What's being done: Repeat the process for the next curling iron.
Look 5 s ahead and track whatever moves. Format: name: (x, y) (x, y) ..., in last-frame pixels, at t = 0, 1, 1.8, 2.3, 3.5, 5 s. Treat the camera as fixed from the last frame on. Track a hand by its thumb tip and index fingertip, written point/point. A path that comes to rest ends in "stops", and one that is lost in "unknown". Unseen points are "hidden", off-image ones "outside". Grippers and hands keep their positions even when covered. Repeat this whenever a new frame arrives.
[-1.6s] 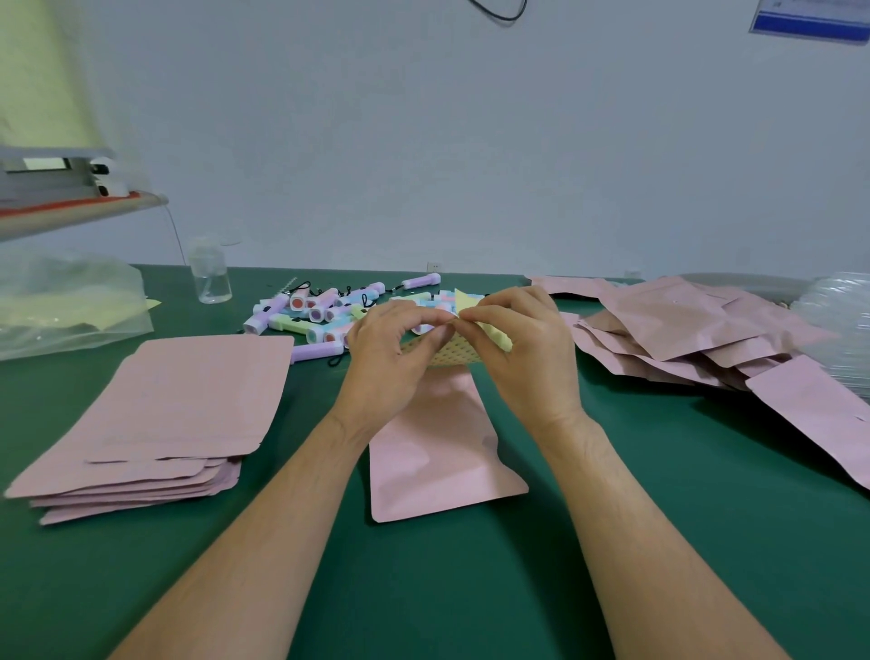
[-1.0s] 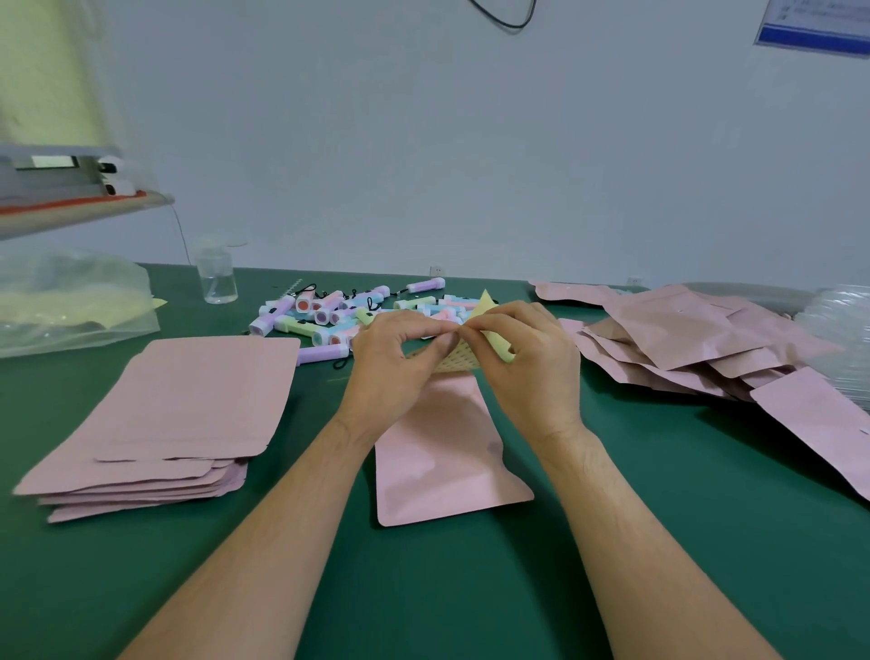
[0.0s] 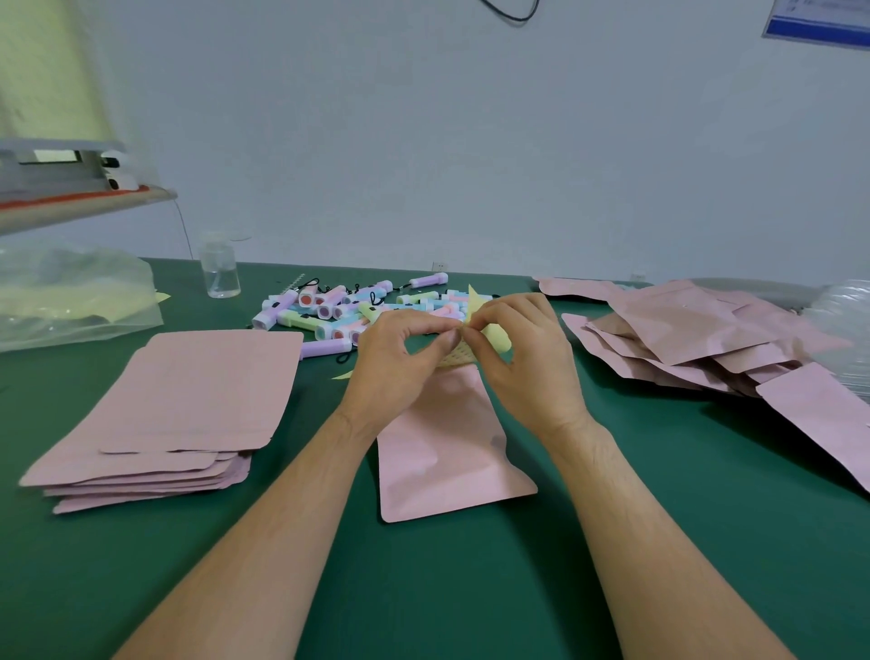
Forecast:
yellow sticker sheet: (462, 347) (420, 340) (418, 300) (547, 335) (586, 339) (586, 339)
pink pouch: (446, 445) (446, 445) (446, 445) (446, 445) (454, 344) (722, 412)
left hand: (451, 332)/(459, 324) (402, 320)/(401, 309) (357, 286)/(364, 278) (364, 331)/(358, 316) (370, 296)/(391, 302) (300, 387)/(263, 337)
right hand: (471, 329)/(480, 330) (414, 424)/(417, 431) (470, 356)/(469, 332) (587, 363)/(592, 352) (499, 366)/(489, 367) (524, 326)/(503, 371)

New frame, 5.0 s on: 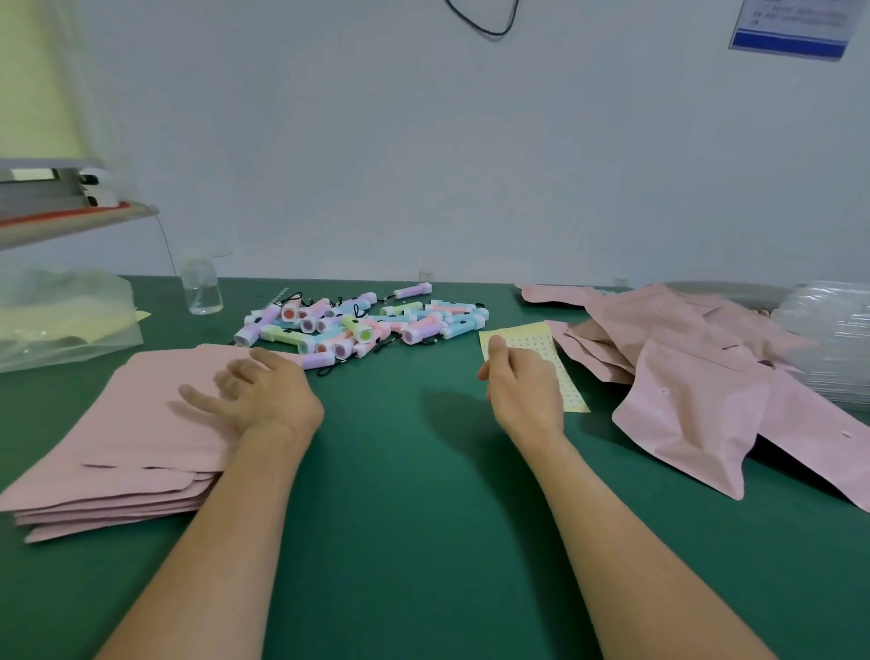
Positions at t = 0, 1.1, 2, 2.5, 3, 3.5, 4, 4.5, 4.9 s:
pink pouch: (177, 408) (445, 329) (439, 332) (455, 325) (440, 355) (445, 312) (476, 318) (474, 336) (456, 332)
light green mini curling iron: (357, 329) (357, 329) (357, 329) (357, 329) (357, 329) (357, 329) (357, 329) (363, 315) (366, 307)
left hand: (283, 403)/(244, 354) (368, 325)/(387, 335) (438, 357)/(442, 357) (439, 349)/(427, 329) (422, 374)/(411, 319) (420, 359)/(424, 320) (416, 336)/(405, 309) (393, 334)/(370, 294) (363, 325)/(370, 329)
right hand: (503, 336)/(484, 381) (508, 338)/(500, 347) (446, 339)/(432, 355) (451, 345)/(457, 383) (440, 368)/(454, 395) (453, 363)/(461, 387) (496, 376)/(493, 380) (475, 366)/(468, 377) (470, 383)/(466, 385)

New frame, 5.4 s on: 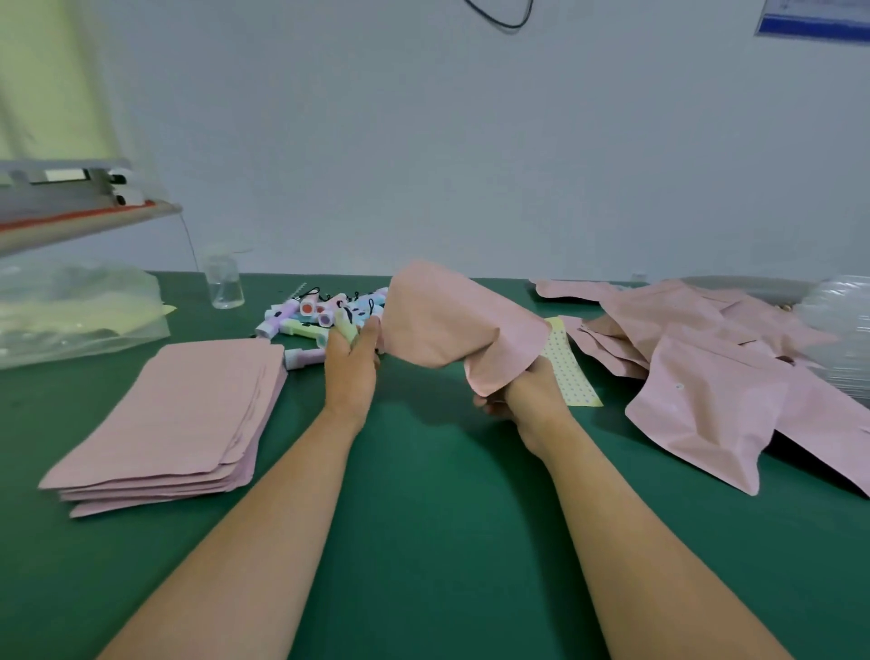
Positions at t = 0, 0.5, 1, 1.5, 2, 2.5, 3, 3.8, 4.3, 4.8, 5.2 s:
pink pouch: (459, 324) (460, 348) (445, 379) (438, 391) (466, 423) (466, 423) (466, 423) (466, 423) (466, 423) (406, 388) (399, 385)
light green mini curling iron: (345, 325) (336, 331) (374, 322) (416, 354) (423, 358) (432, 367) (438, 372) (436, 375) (461, 349) (532, 327) (524, 338)
left hand: (371, 319)/(371, 335) (385, 322)/(348, 338) (409, 318)/(382, 330) (405, 315)/(432, 350) (413, 329)/(437, 361) (435, 343)/(446, 374) (446, 347)/(458, 381) (444, 346)/(443, 396) (422, 338)/(432, 377) (513, 400)/(455, 376) (482, 388)/(472, 407)
right hand: (479, 371)/(474, 363) (509, 385)/(492, 362) (488, 388)/(490, 390) (474, 371)/(477, 370) (520, 319)/(509, 302) (450, 357)/(445, 336) (438, 379)/(443, 347) (445, 379)/(444, 342) (466, 339)/(482, 336) (547, 309)/(561, 315) (539, 317)/(553, 325)

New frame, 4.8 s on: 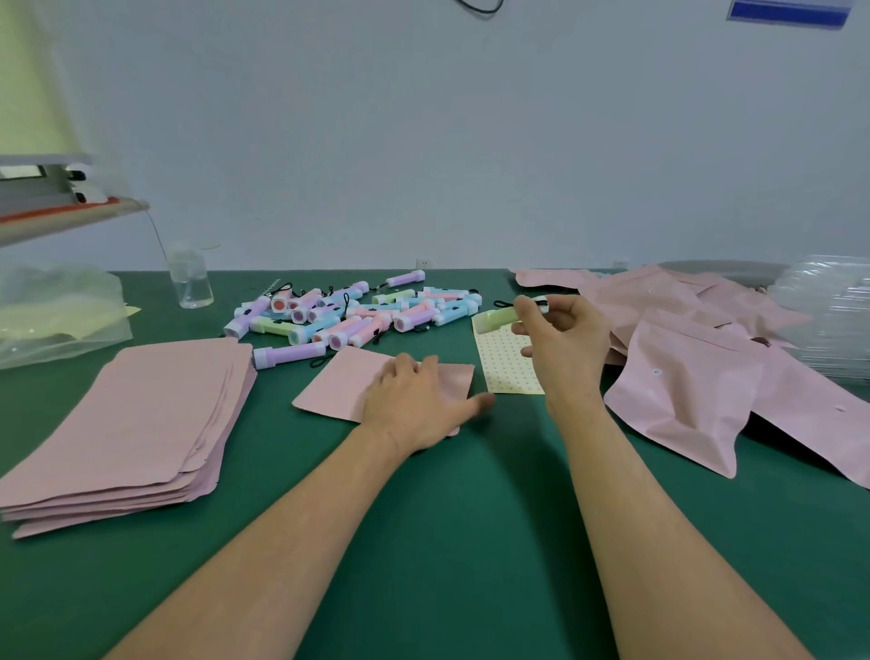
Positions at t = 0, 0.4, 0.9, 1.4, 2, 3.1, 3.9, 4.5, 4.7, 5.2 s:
pink pouch: (374, 385) (366, 383) (351, 377) (349, 376) (339, 375) (436, 335) (430, 319) (443, 313) (432, 308) (444, 330)
light green mini curling iron: (506, 317) (499, 329) (477, 332) (468, 335) (458, 363) (452, 349) hidden hidden hidden hidden
left hand: (490, 393)/(433, 371) (458, 381)/(449, 401) (429, 378)/(432, 381) (439, 408)/(442, 381) (448, 384)/(419, 358) (427, 321)/(442, 298) (415, 324)/(435, 291) (416, 324)/(436, 288) (406, 321)/(424, 288) (426, 319)/(443, 294)
right hand: (522, 298)/(536, 304) (513, 307)/(529, 315) (495, 308)/(511, 318) (487, 312)/(504, 320) (471, 340)/(487, 345) (443, 348)/(455, 338) (442, 369)/(442, 328) (440, 355)/(434, 318) (432, 356)/(422, 334) (420, 395)/(417, 370)

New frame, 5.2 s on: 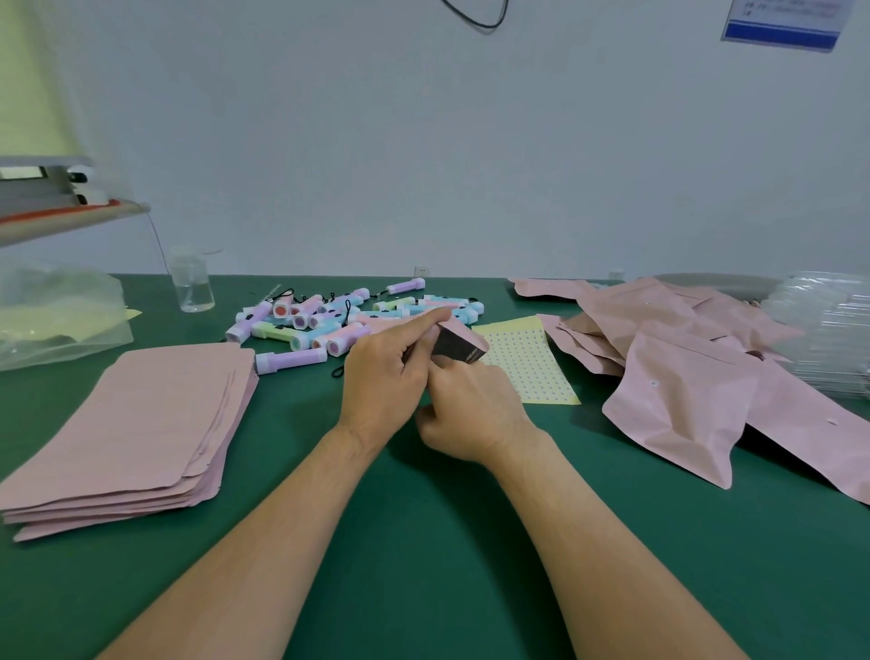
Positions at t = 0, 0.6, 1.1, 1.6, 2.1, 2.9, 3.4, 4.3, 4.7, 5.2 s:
yellow sticker sheet: (527, 359) (527, 359) (527, 359) (527, 359) (527, 359) (527, 359) (527, 359) (527, 359) (492, 361) (468, 343)
pink pouch: (451, 340) (437, 326) (452, 363) (444, 425) (442, 430) (429, 441) (429, 454) (417, 442) (417, 452) (435, 499)
left hand: (430, 327)/(446, 303) (416, 302)/(425, 287) (447, 368)/(436, 358) (419, 355)/(424, 370) (428, 351)/(426, 366) (417, 343)/(425, 371) (440, 371)/(432, 372) (419, 381)/(396, 354) (418, 379)/(408, 351) (419, 357)/(416, 369)
right hand: (422, 402)/(419, 377) (476, 330)/(479, 286) (515, 296)/(523, 295) (481, 347)/(479, 369) (468, 344)/(508, 308) (449, 357)/(485, 326) (439, 371)/(475, 316) (532, 385)/(524, 369) (506, 394)/(512, 377) (486, 350)/(489, 351)

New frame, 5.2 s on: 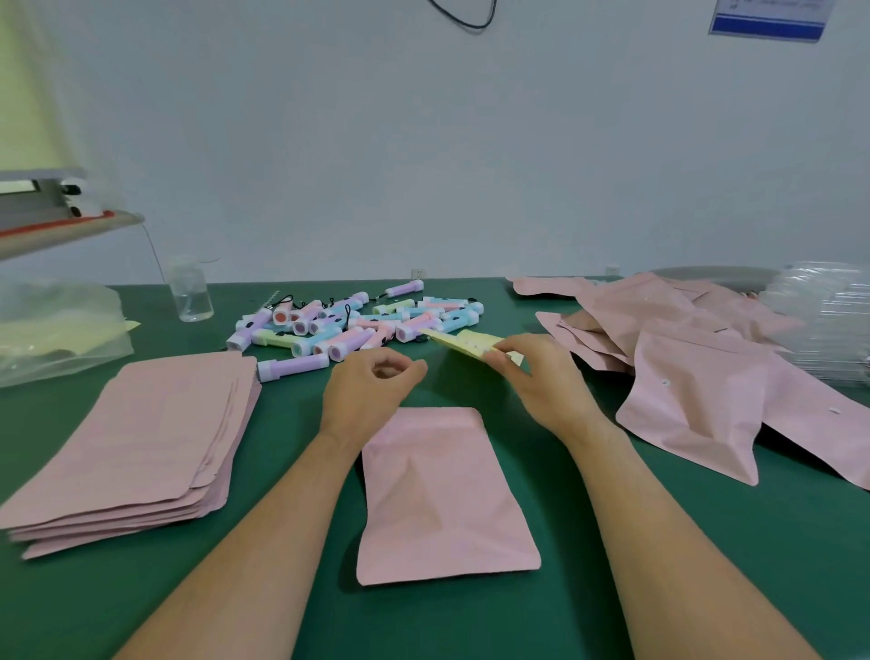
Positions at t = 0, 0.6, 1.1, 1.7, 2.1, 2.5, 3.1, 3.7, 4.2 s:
yellow sticker sheet: (473, 346) (444, 356) (433, 354) (430, 349) (434, 349) (451, 359) (482, 369) stops
pink pouch: (439, 495) (439, 495) (439, 495) (439, 495) (439, 495) (439, 495) (449, 498) (439, 507) (700, 294)
left hand: (422, 360)/(419, 372) (440, 353)/(453, 374) (440, 354)/(453, 379) (442, 357)/(455, 380) (440, 358)/(428, 396) (455, 372)/(428, 411) (469, 403)/(448, 422) (441, 361)/(435, 396) (394, 347)/(410, 364)
right hand: (488, 351)/(491, 351) (456, 360)/(460, 342) (446, 365)/(451, 362) (446, 365)/(451, 366) (448, 374)/(452, 377) (450, 432)/(447, 440) (449, 459)/(480, 435) (459, 425)/(483, 430) (765, 294)/(752, 316)

